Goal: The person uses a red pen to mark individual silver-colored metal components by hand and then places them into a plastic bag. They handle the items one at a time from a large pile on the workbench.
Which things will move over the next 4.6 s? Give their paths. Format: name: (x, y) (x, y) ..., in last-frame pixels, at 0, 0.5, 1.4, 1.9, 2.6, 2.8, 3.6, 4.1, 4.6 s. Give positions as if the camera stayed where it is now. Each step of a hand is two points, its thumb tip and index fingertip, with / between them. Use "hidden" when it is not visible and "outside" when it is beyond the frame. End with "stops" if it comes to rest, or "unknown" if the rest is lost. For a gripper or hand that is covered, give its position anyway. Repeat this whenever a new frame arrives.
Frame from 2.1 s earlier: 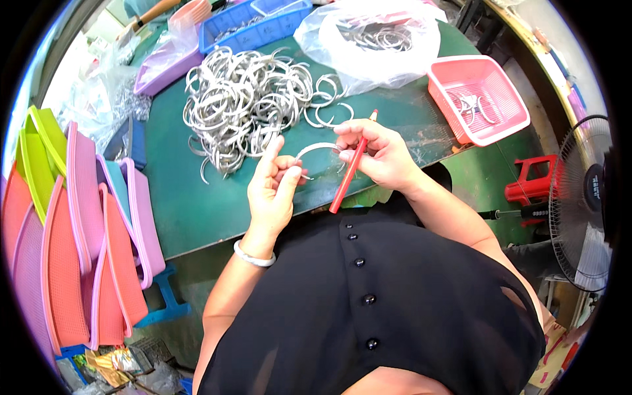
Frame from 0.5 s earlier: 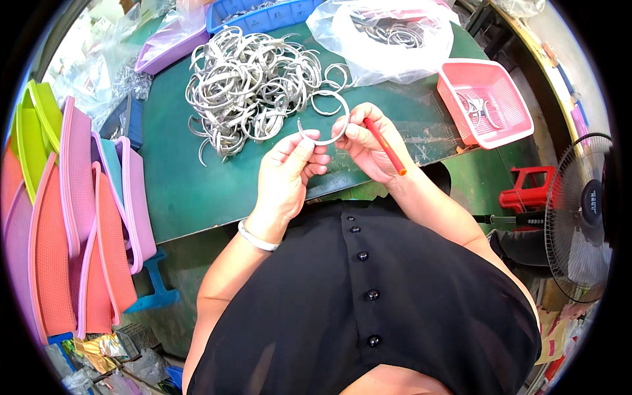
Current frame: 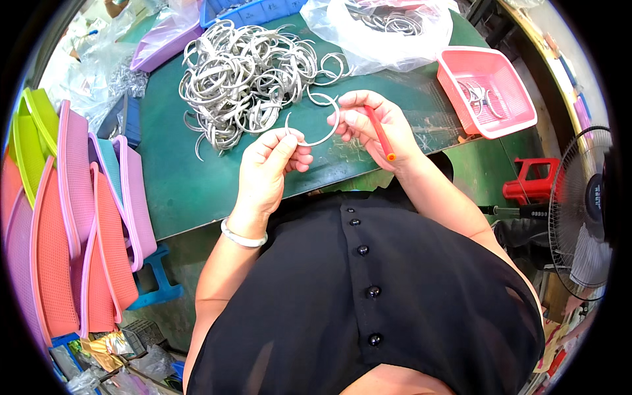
red marking pen: (378, 130) (377, 135) (372, 140) (370, 148) (358, 159) (357, 160) (362, 136) (360, 149) (355, 153)
silver open metal bangle: (312, 120) (318, 130) (312, 129) (314, 132) (312, 136) (312, 137) (310, 131) stops
left hand: (290, 137)/(300, 138) (291, 141)/(303, 137) (292, 145)/(293, 131) (294, 149)/(291, 130) (295, 149)/(303, 139) (294, 148)/(304, 138) (283, 141)/(292, 137) (283, 142)/(289, 137) (288, 148)/(289, 139)
right hand: (351, 114)/(341, 102) (347, 117)/(338, 110) (343, 120)/(335, 115) (342, 126)/(331, 120) (336, 134)/(325, 114) (336, 135)/(324, 113) (341, 127)/(331, 116) (341, 128)/(330, 115) (338, 136)/(329, 111)

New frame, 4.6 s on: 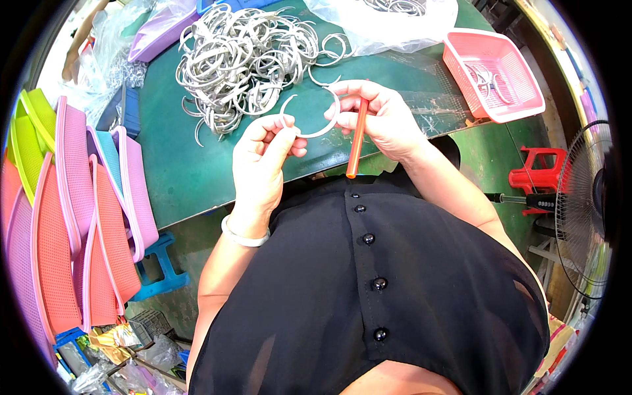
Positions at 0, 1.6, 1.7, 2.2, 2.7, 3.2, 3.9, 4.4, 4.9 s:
red marking pen: (358, 134) (369, 130) (368, 132) (363, 135) (352, 150) (349, 157) (354, 156) (362, 132) (356, 137)
silver open metal bangle: (310, 113) (318, 110) (318, 110) (319, 110) (315, 118) (311, 119) (313, 120) (312, 104) (295, 96)
left hand: (288, 129)/(289, 120) (288, 116)/(297, 110) (288, 116)/(297, 110) (291, 117)/(299, 108) (307, 123)/(298, 100) (322, 136)/(297, 90) (309, 127)/(300, 95) (294, 117)/(304, 119) (283, 113)/(291, 111)
right hand: (341, 116)/(331, 91) (348, 114)/(336, 100) (348, 113)/(338, 101) (345, 117)/(339, 108) (342, 130)/(340, 120) (338, 144)/(337, 135) (346, 139)/(343, 130) (344, 117)/(339, 114) (347, 118)/(341, 110)

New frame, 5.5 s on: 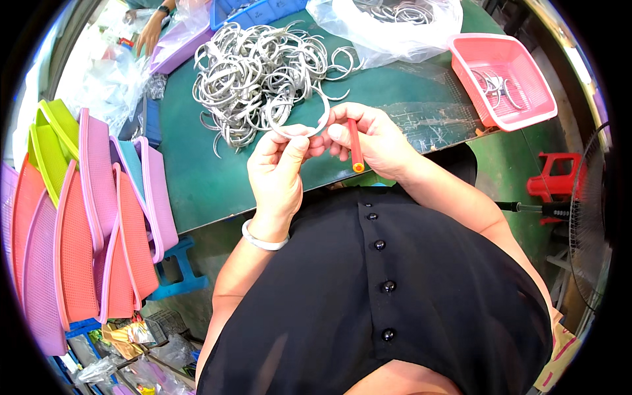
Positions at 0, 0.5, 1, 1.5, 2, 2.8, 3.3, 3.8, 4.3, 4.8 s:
red marking pen: (354, 143) (352, 132) (353, 130) (345, 157) (346, 154) (367, 103) (317, 156) (328, 152) (356, 127) (362, 120)
silver open metal bangle: (298, 113) (299, 119) (298, 120) (302, 149) (305, 127) (308, 111) (299, 119) (309, 109) (313, 108) (323, 90)
left hand: (299, 138)/(302, 130) (309, 147)/(308, 136) (306, 147)/(307, 134) (296, 132)/(300, 116) (298, 133)/(300, 117) (282, 126)/(297, 129) (307, 127)/(321, 124) (307, 132)/(322, 132) (309, 132)/(325, 135) (310, 131)/(327, 135)
right hand: (333, 127)/(324, 127) (328, 123)/(322, 128) (329, 121)/(323, 128) (338, 142)/(331, 132) (333, 133)/(332, 127) (334, 105)/(323, 112) (308, 144)/(306, 136) (313, 129)/(311, 129) (320, 114)/(312, 115) (332, 98)/(331, 101)

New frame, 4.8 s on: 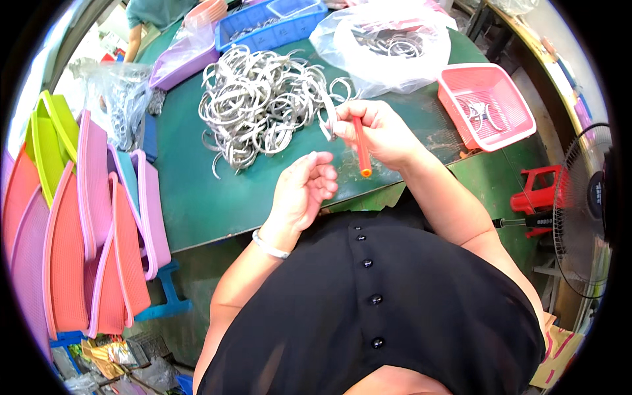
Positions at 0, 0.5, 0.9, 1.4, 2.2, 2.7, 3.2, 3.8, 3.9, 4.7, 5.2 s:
red marking pen: (361, 145) (404, 39) (347, 97) (345, 99) (362, 92) (362, 100) (361, 146) (367, 150) (366, 152) (354, 168) (352, 170)
silver open metal bangle: (341, 90) (341, 90) (341, 90) (345, 96) (353, 108) (340, 116) (323, 150) (318, 152) (317, 151) (313, 153) (313, 156)
left hand: (311, 155)/(327, 159) (308, 162)/(319, 160) (308, 165)/(319, 162) (308, 167)/(319, 162) (309, 165)/(320, 160) (307, 163)/(319, 157) (299, 167)/(308, 159) (295, 164)/(303, 160) (293, 163)/(302, 159) (287, 161)/(296, 154) (288, 161)/(299, 158)
right hand: (336, 125)/(334, 128) (411, 24)/(407, 18) (351, 81)/(352, 77) (356, 89)/(350, 80) (366, 93)/(357, 90) (354, 102)/(349, 96) (341, 135)/(335, 126) (346, 135)/(334, 126) (346, 138)/(333, 126) (341, 147)/(329, 131) (340, 151)/(327, 136)

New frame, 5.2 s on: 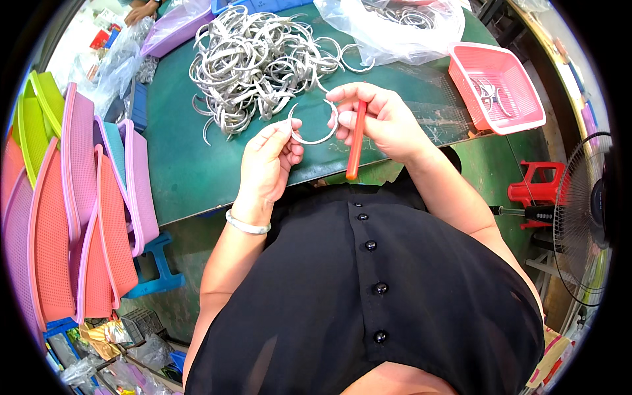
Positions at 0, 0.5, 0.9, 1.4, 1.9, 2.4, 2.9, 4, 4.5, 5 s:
red marking pen: (357, 138) (358, 119) (360, 122) (362, 134) (363, 137) (368, 139) (375, 133) (355, 163) stops
silver open metal bangle: (313, 121) (316, 120) (316, 119) (316, 120) (319, 124) (334, 125) (322, 122) (320, 128) (325, 128) (325, 126)
left hand: (285, 126)/(297, 123) (287, 126)/(298, 127) (287, 127)/(299, 126) (285, 125)/(296, 120) (293, 136)/(294, 121) (311, 141)/(312, 124) (291, 124)/(304, 121) (296, 119)/(307, 117) (299, 112)/(307, 108) (300, 112)/(307, 105)
right hand: (344, 116)/(330, 100) (345, 107)/(334, 98) (345, 106)/(336, 96) (346, 112)/(336, 98) (349, 118)/(339, 94) (354, 119)/(345, 95) (356, 114)/(345, 99) (345, 140)/(334, 112) (349, 146)/(340, 114) (350, 148)/(342, 114)

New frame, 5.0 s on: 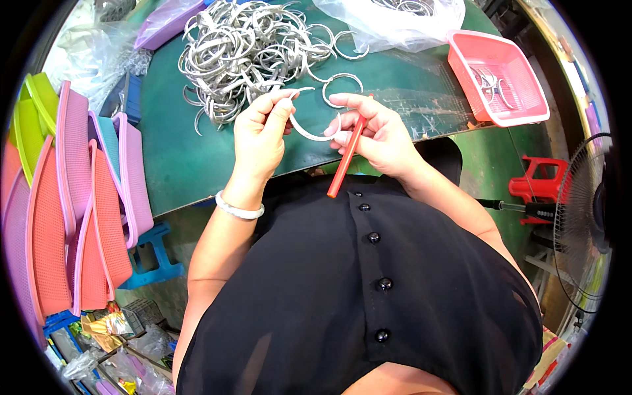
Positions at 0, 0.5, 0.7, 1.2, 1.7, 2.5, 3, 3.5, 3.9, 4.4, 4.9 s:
red marking pen: (348, 155) (319, 152) (331, 144) (339, 141) (316, 154) (375, 42) (362, 90) (343, 113) (359, 111) stops
silver open metal bangle: (314, 115) (287, 117) (278, 115) (276, 117) (294, 120) hidden hidden hidden hidden hidden hidden
silver open metal bangle: (343, 91) (343, 91) (343, 91) (343, 91) (343, 91) (343, 91) (352, 94) (341, 128) (309, 104) (298, 98) (300, 97)
left hand: (288, 101)/(296, 93) (298, 101)/(306, 99) (296, 102)/(307, 101) (294, 105)/(306, 103) (297, 104)/(304, 105) (306, 118)/(313, 110) unknown
right hand: (339, 137)/(331, 101) (314, 143)/(303, 106) (325, 132)/(318, 98) (333, 129)/(327, 100) (310, 147)/(300, 127) (382, 31)/(383, 26) (371, 79)/(366, 72) (344, 104)/(336, 100) (344, 91)/(349, 89) (337, 94)/(343, 87) (336, 97)/(343, 87)

